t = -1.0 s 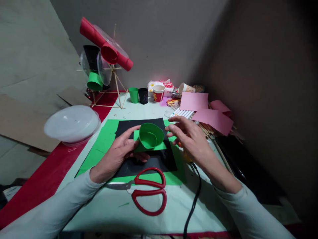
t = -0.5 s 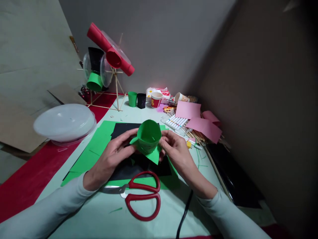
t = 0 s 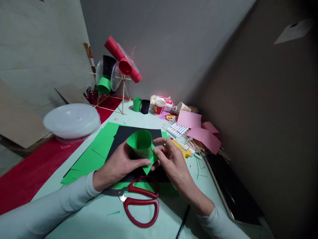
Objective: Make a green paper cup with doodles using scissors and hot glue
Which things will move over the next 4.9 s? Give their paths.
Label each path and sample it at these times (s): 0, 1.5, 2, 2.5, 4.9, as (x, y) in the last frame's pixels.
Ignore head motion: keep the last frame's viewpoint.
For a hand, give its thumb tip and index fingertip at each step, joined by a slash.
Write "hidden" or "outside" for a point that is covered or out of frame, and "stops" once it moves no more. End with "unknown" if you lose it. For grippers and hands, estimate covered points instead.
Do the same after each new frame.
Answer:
green paper cup with square base: (142, 148) (143, 142) (142, 137) (150, 149) hidden
left hand: (154, 161)/(148, 145) (145, 143)/(147, 145) (139, 139)/(140, 143) (143, 145)/(150, 139) unknown
right hand: (153, 147)/(153, 145) (151, 152)/(150, 141) (157, 149)/(158, 132) (153, 152)/(152, 152) (138, 199)/(136, 194)

